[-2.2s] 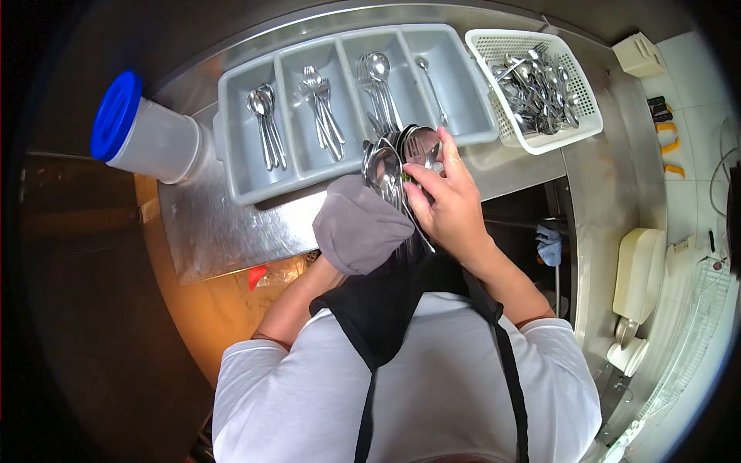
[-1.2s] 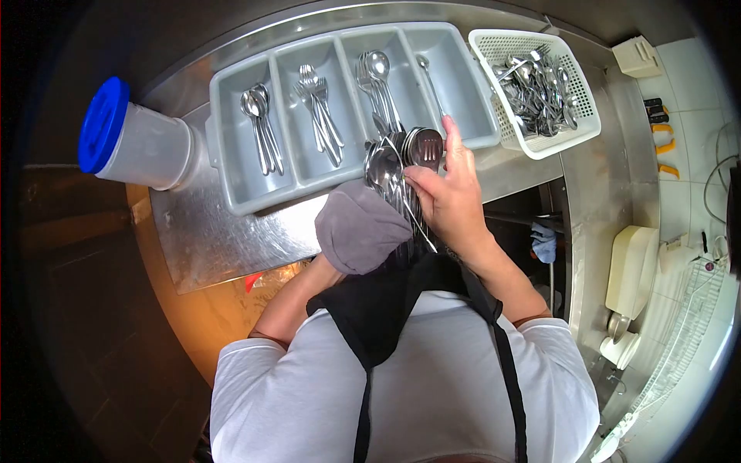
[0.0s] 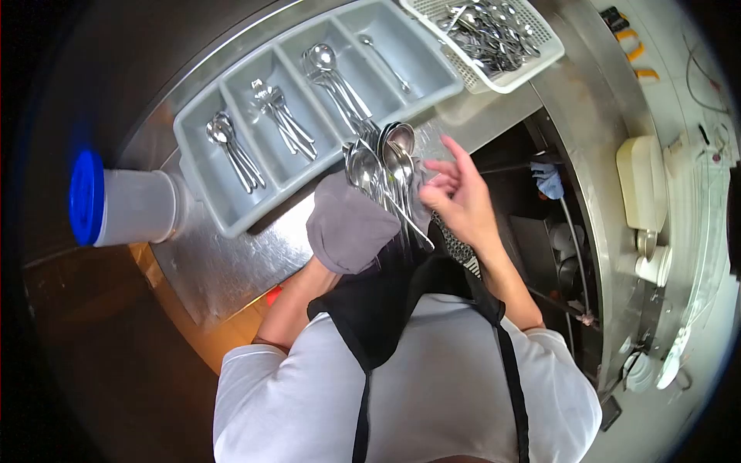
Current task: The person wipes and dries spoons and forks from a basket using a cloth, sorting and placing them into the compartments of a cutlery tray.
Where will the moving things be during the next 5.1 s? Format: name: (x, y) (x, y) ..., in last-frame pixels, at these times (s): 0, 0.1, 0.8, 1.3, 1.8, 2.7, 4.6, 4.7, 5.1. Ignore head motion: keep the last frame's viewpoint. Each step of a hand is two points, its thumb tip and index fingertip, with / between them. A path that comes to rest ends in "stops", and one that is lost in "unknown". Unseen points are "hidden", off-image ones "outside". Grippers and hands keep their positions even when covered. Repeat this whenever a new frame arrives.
grey-purple cloth: (351, 223) (351, 226) (333, 228) (332, 229) (334, 231) (325, 232) (318, 225) (317, 224) (337, 216)
bunch of spoons and forks: (384, 171) (391, 174) (363, 166) (366, 170) (358, 172) (353, 167) (341, 157) (336, 157) (362, 153)
left hand: (367, 208)/(371, 197) (375, 211)/(375, 199) (366, 208)/(351, 191) (347, 210)/(347, 192) (365, 218)/(361, 195) (345, 230)/(344, 219) (347, 213)/(342, 212) (344, 211)/(340, 210) (376, 198)/(369, 198)
right hand: (419, 193)/(444, 141) (402, 197)/(441, 128) (380, 170)/(389, 161) (395, 159)/(403, 149) (367, 178)/(373, 165) (650, 243)/(646, 230) (543, 226)/(540, 223) (509, 255)/(511, 252) (430, 188)/(434, 170)

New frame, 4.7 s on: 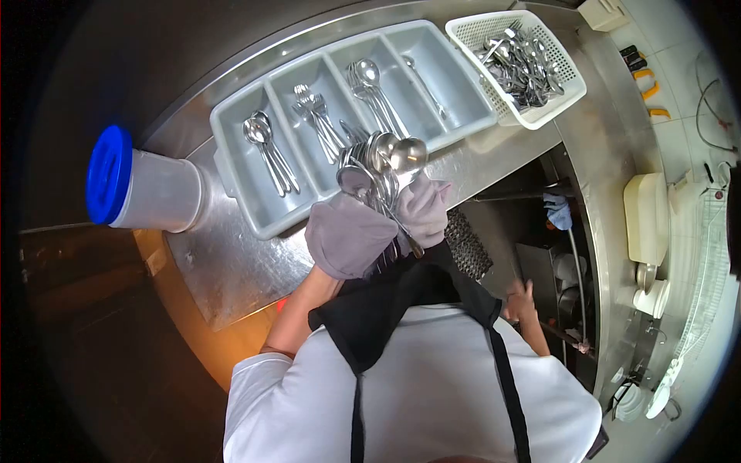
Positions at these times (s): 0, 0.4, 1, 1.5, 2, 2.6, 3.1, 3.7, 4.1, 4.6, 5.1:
grey-purple cloth: (355, 235) (380, 229) (388, 246) (413, 260) (417, 254) (428, 186) (374, 241) (362, 247) (389, 224) (406, 215) (383, 235)
bunch of spoons and forks: (381, 174) (409, 173) (417, 194) (394, 186) hidden (122, 398) (321, 222) (339, 226) (360, 180) (364, 183) (343, 202)
metal spoon: hidden hidden hidden hidden hidden hidden hidden (367, 226) (413, 108) (412, 111) hidden
left hand: (384, 225)/(379, 224) (417, 216)/(411, 216) (410, 227)/(402, 215) (378, 241)/(363, 224) unknown
right hand: (519, 280)/(520, 277) (470, 213)/(474, 197) (428, 206)/(437, 151) (499, 179)/(410, 148) (510, 195)/(470, 189) (459, 122)/(451, 115) (378, 214)/(372, 212) (357, 173)/(352, 173) (404, 163)/(395, 151) (413, 178)/(408, 164) (380, 186)/(377, 182)

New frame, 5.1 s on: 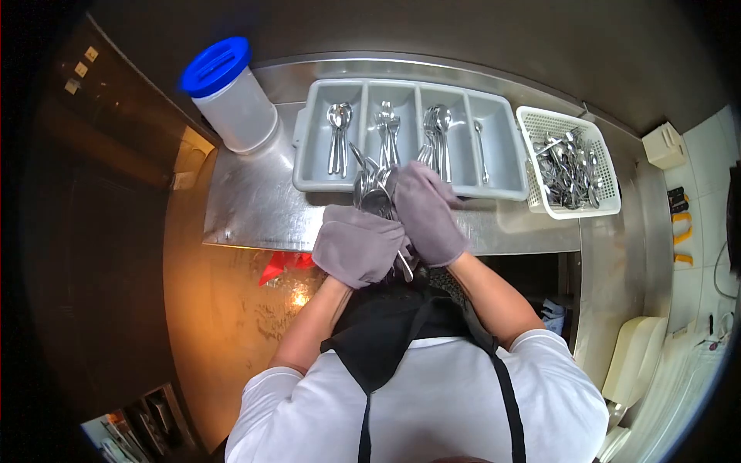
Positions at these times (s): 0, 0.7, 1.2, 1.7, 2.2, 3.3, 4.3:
grey-purple cloth: (391, 231) (377, 234) (361, 234) (326, 239) (330, 241) (319, 238) (343, 240)
bunch of spoons and forks: (375, 191) (353, 198) (341, 193) (305, 209) (305, 198) (294, 195) (336, 204)
left hand: (390, 241)/(391, 236) (366, 232)/(365, 235) (360, 243)/(358, 238) (330, 246)/(330, 241) (337, 238)/(334, 232) (322, 232)/(322, 233) (351, 244)/(351, 233)
right hand: (408, 191)/(408, 187) (389, 214)/(387, 210) (366, 196)/(356, 192) (328, 191)/(324, 183) (333, 205)/(329, 205) (339, 184)/(335, 192) (370, 170)/(369, 162)

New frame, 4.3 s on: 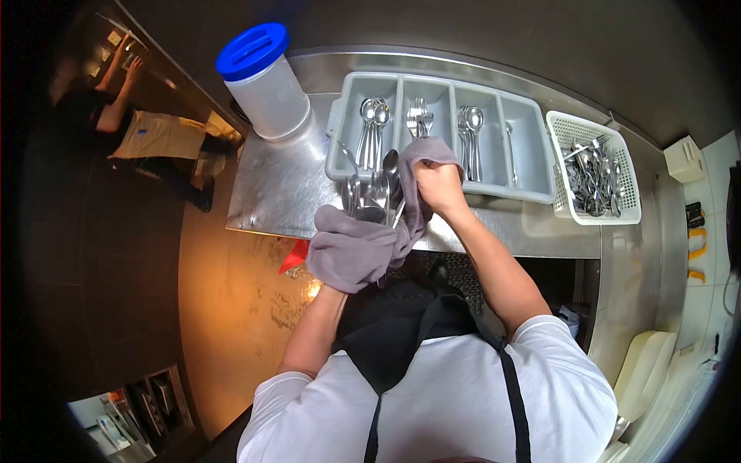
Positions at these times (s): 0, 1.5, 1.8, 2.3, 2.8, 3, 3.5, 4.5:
grey-purple cloth: (376, 231) (450, 223) (438, 228) (384, 230) (397, 232) (390, 234) (352, 221) (368, 216)
bunch of spoons and forks: (370, 194) (466, 188) (442, 196) (386, 192) (383, 206) (399, 194) (344, 177) (378, 176)
left hand: (383, 235)/(383, 225) (456, 226)/(450, 222) (432, 233)/(432, 229) (385, 228)/(390, 226) (391, 242)/(391, 241) (400, 230)/(398, 231) (359, 206)/(354, 210) (385, 210)/(380, 210)
right hand: (408, 163)/(407, 155) (500, 188)/(491, 175) (504, 173)/(495, 176) (414, 169)/(404, 168) (456, 126)/(452, 131) (428, 153)/(420, 159) (374, 152)/(364, 171) (410, 161)/(401, 169)

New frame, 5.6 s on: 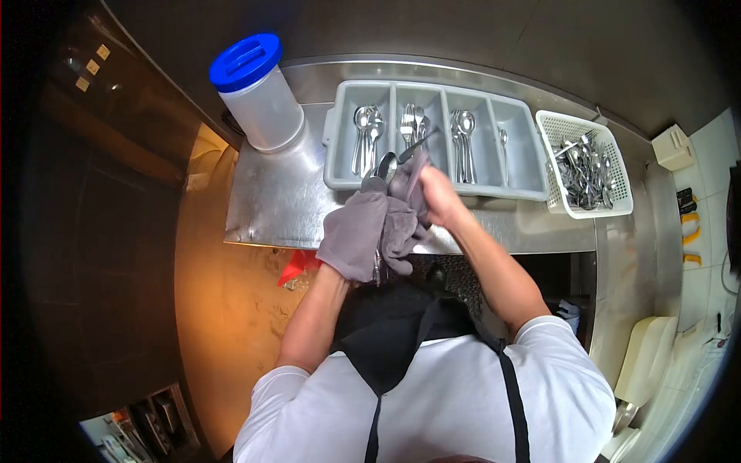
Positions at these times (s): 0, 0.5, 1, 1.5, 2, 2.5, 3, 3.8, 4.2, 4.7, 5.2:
grey-purple cloth: (374, 226) (360, 232) (393, 213) (405, 189) (366, 232) (353, 224) (355, 228) (379, 250) (400, 220) (395, 215) (367, 228)
bunch of spoons and forks: (379, 179) (364, 191) (349, 248) (294, 197) (349, 187) (331, 191) (337, 196) (336, 196) (335, 196) (291, 183) (348, 176)
left hand: (386, 199)/(397, 208) (376, 221)/(371, 223) (357, 283)/(352, 280) (327, 230)/(319, 216) (379, 233)/(376, 231) (359, 225)/(365, 219) (343, 221)/(336, 222) (390, 260)/(393, 247) (356, 274)/(347, 255) (335, 247)/(328, 224) (372, 236)/(370, 236)
right hand: (406, 167)/(399, 168) (380, 173)/(374, 175) (477, 158)/(454, 147) (510, 170)/(489, 152) (389, 165)/(382, 175) (369, 141)/(356, 148) (412, 166)/(371, 168) (386, 229)/(384, 185) (472, 201)/(468, 151) (448, 185)/(454, 160) (381, 184)/(381, 184)

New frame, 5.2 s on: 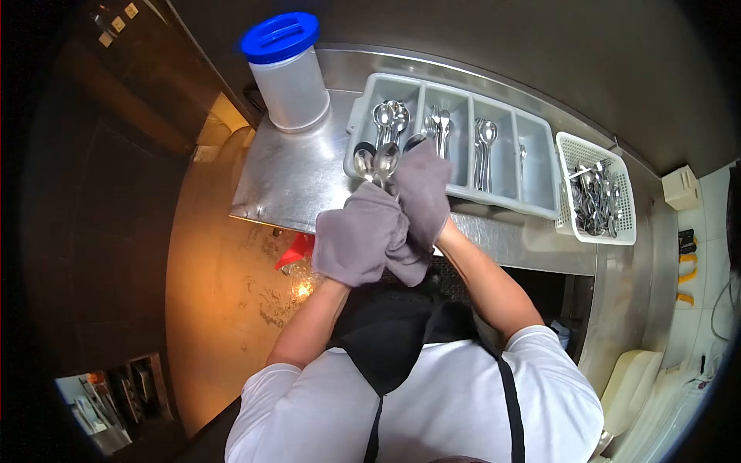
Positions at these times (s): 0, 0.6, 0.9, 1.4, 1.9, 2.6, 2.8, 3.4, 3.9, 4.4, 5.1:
grey-purple cloth: (384, 220) (374, 217) (375, 218) (368, 214) (391, 210) (482, 218) (468, 216) (425, 192) (419, 193) (431, 199) (426, 205)
bunch of spoons and forks: (375, 164) (368, 170) (365, 163) (374, 159) (402, 168) (495, 180) hidden hidden hidden hidden hidden
left hand: (390, 228)/(388, 228) (367, 239)/(371, 219) (369, 240)/(373, 221) (368, 224)/(369, 208) (391, 230)/(401, 205) (481, 228)/(485, 208) (473, 235)/(468, 228) (441, 210)/(433, 167) (396, 147)/(384, 126) (391, 132)/(396, 134) (383, 124)/(390, 128)
right hand: (403, 178)/(402, 179) (391, 167)/(390, 169) (392, 172)/(396, 172) (378, 185)/(379, 171) (408, 175)/(410, 165) (505, 196)/(507, 185) (522, 177)/(511, 175) (448, 161)/(438, 161) (505, 233)/(502, 238) (612, 225)/(620, 226) (607, 154)/(614, 150)

